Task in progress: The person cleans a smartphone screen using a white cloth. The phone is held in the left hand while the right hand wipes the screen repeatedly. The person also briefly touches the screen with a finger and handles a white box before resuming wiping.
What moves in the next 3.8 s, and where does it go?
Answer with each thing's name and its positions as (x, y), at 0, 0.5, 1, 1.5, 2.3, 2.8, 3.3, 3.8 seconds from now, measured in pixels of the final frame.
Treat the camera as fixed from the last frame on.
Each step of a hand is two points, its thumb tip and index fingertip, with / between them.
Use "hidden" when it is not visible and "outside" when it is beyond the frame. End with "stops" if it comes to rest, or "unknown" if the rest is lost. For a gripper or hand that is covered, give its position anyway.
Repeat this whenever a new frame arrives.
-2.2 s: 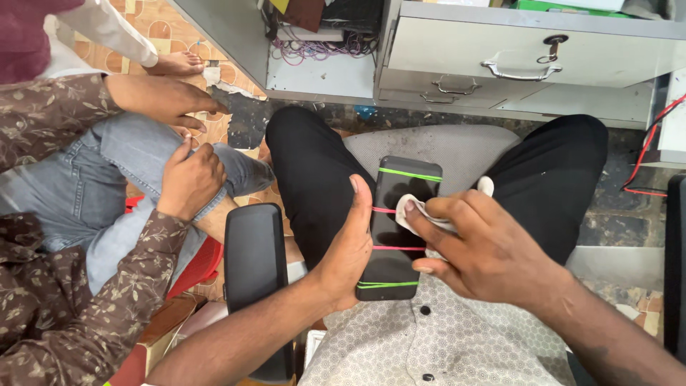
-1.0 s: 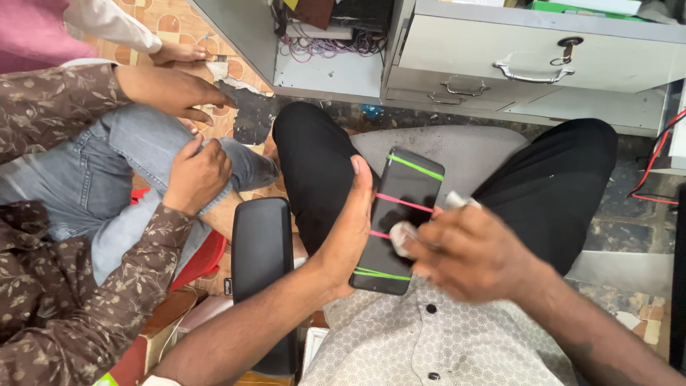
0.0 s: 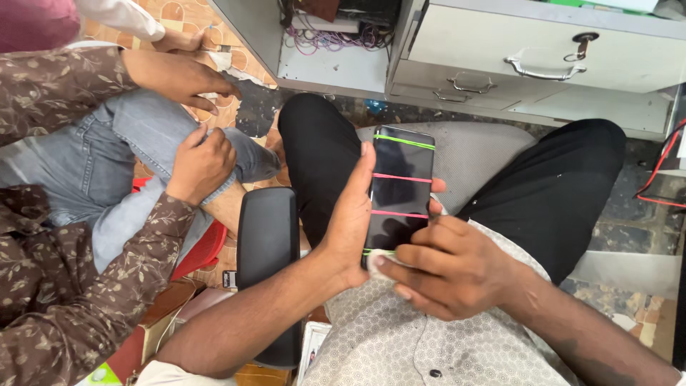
black smartphone with rubber bands: (400, 198) (396, 197) (392, 197) (388, 191) (376, 182) (383, 179) (382, 196) (383, 198)
white cloth: (379, 263) (409, 259) (415, 251) (408, 225) (358, 206) (370, 198) (375, 173) (390, 146)
left hand: (361, 144)/(438, 181) (356, 144)/(434, 174) (347, 149)/(427, 176) (338, 146)/(422, 162) (314, 153)/(412, 156) (327, 159)/(416, 159) (333, 163)/(414, 162) (338, 165)/(394, 161)
right hand: (409, 289)/(391, 266) (425, 284)/(407, 260) (426, 274)/(409, 251) (416, 248)/(406, 222) (376, 246)/(364, 209) (382, 235)/(370, 198) (387, 221)/(372, 181) (400, 189)/(388, 148)

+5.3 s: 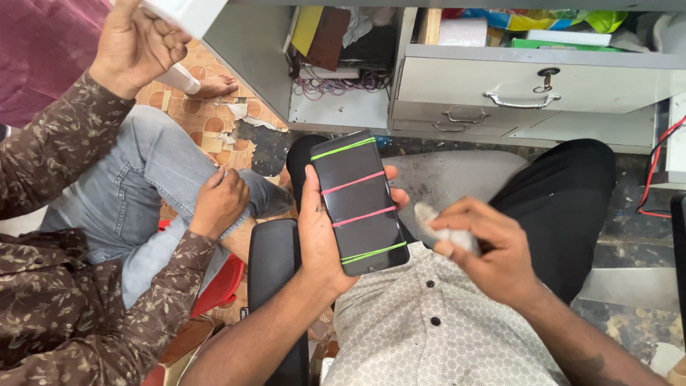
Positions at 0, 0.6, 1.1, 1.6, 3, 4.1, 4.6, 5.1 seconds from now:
black smartphone with rubber bands: (358, 203) (361, 207) (365, 206) (375, 210) (382, 211) (348, 183) (326, 161) (328, 162)
white cloth: (445, 229) (430, 253) (434, 245) (415, 254) (526, 120) outside stops
left hand: (306, 165)/(384, 162) (309, 172)/(389, 175) (316, 176)/(382, 176) (345, 173)/(377, 182) (351, 174)/(378, 180) (305, 163)/(337, 154) (270, 137)/(311, 118) (270, 137)/(312, 121)
right hand: (434, 247)/(431, 227) (406, 268)/(412, 247) (424, 261)/(424, 247) (431, 260)/(416, 254) (546, 77)/(533, 87) outside outside outside

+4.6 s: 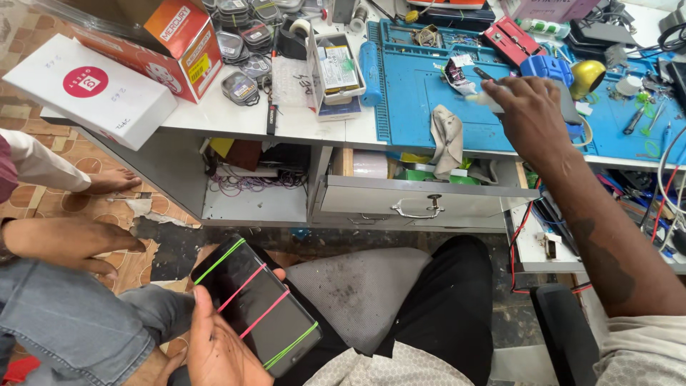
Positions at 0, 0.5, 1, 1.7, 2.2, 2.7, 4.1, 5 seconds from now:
black smartphone with rubber bands: (256, 305) (258, 307) (258, 308) (265, 308) (275, 315) (301, 328) (330, 371) (337, 373)
white cloth: (447, 139) (447, 139) (447, 139) (447, 139) (447, 139) (462, 134) (368, 371) (383, 360)
translucent plastic squeeze bottle: (491, 100) (479, 106) (479, 108) (468, 73) (407, 86) stops
left hand: (195, 288)/(240, 256) (195, 290)/(242, 260) (196, 289)/(246, 262) (204, 289)/(252, 265) (216, 294)/(265, 271) (257, 296)/(315, 294) (308, 324)/(338, 317) (320, 351)/(340, 313)
right hand: (500, 115)/(488, 81) (501, 104)/(488, 89) (504, 102)/(491, 89) (453, 89)/(472, 59) (450, 90)/(461, 95) (485, 103)/(484, 104) (368, 360)/(366, 364) (387, 361)/(390, 349)

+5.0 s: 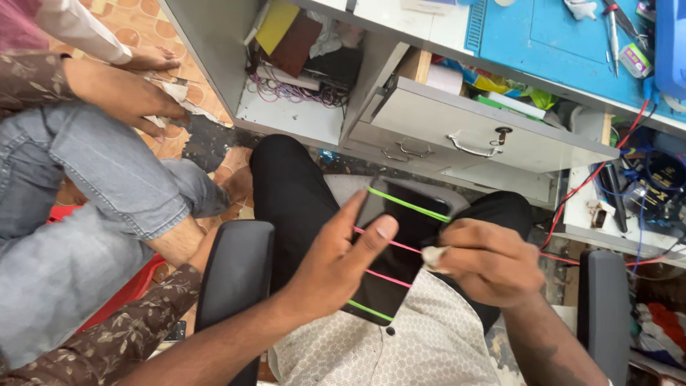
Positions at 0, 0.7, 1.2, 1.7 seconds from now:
black smartphone with rubber bands: (394, 253) (420, 268) (394, 243) (435, 235)
white cloth: (434, 257) (466, 246) (467, 227) (433, 256)
left hand: (389, 223)/(400, 203) (424, 277)/(431, 241) (384, 217)/(397, 195) (414, 242)/(414, 213)
right hand: (444, 255)/(449, 245) (456, 257)/(463, 249) (478, 203)/(473, 196) (447, 247)/(461, 225)

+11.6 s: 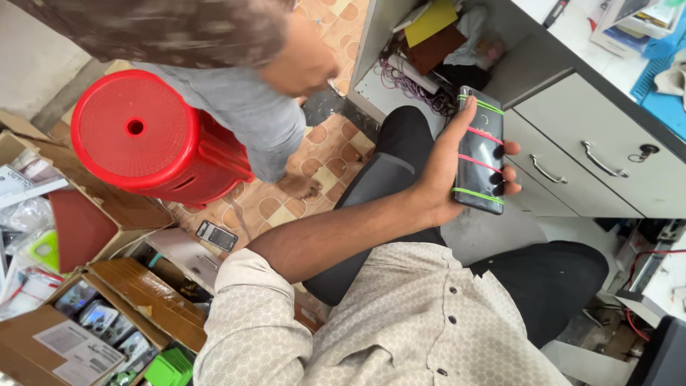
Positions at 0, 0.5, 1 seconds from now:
black smartphone with rubber bands: (480, 151) (394, 237) (389, 201)
left hand: (465, 102)/(499, 129) (312, 317)/(458, 221) (356, 224)/(444, 215)

